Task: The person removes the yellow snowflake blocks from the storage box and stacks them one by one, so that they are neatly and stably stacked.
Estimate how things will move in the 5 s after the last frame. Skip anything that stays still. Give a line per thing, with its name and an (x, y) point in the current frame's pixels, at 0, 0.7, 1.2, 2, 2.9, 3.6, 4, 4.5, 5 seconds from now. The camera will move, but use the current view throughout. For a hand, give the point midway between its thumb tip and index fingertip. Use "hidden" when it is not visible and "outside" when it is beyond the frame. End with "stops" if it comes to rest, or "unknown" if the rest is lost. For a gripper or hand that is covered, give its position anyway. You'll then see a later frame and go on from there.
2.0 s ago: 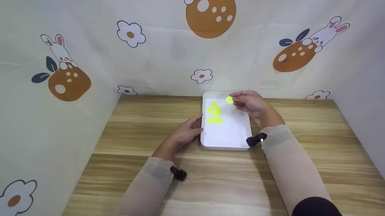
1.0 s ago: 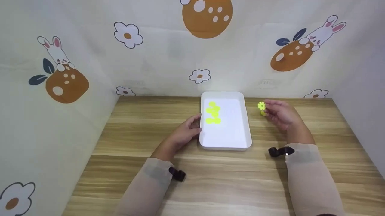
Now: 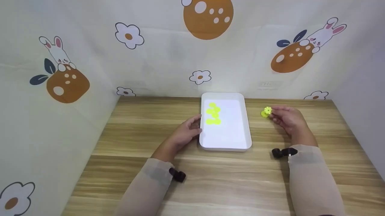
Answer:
right hand: (268, 111) (267, 114) (267, 114) (263, 107) (226, 95) (215, 101) (216, 106) (217, 110) (216, 111)

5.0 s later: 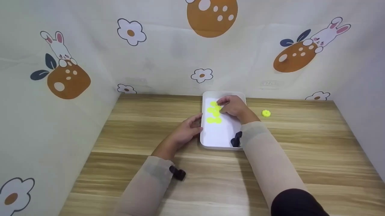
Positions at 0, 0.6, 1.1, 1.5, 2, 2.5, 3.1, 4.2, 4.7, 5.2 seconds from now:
yellow snowflake block: (218, 108) (218, 106) (216, 104) (217, 101) (222, 90) (242, 90) (260, 96) (268, 108) (267, 111) (267, 112)
right hand: (217, 110) (217, 109) (217, 105) (218, 101) (223, 90) (242, 90) (261, 96) (268, 108) (267, 112) (268, 112)

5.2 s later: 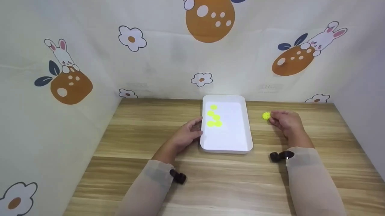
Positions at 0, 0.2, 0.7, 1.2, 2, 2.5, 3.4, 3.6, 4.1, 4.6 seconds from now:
right hand: (268, 115) (269, 115) (264, 110) (246, 105) (220, 98) (215, 107) (215, 117) stops

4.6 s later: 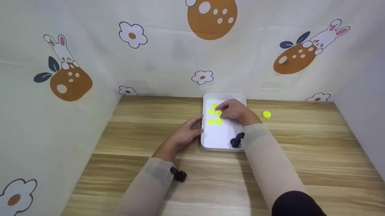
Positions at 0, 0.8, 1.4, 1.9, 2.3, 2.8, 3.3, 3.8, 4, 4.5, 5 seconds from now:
yellow snowflake block: (218, 113) (217, 110) (220, 93) (242, 91) (261, 95) (269, 100) (270, 106) (269, 111) (268, 112) stops
right hand: (217, 116) (217, 109) (220, 92) (242, 91) (261, 95) (269, 100) (270, 106) (268, 111) stops

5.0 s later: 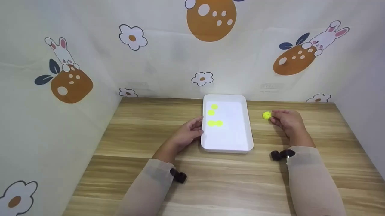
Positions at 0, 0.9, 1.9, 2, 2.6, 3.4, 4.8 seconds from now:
right hand: (270, 114) (269, 112) (231, 96) (228, 96) (216, 107) (218, 123) (218, 118)

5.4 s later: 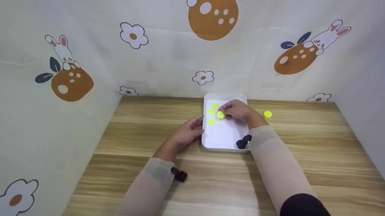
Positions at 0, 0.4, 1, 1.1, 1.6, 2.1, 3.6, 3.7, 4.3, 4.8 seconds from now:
yellow snowflake block: (220, 115) (220, 110) (236, 101) (241, 102) (259, 105) (266, 108) (268, 113) stops
right hand: (219, 114) (219, 108) (235, 100) (240, 100) (258, 104) (266, 107) (270, 113) (269, 113) (270, 113) (265, 106)

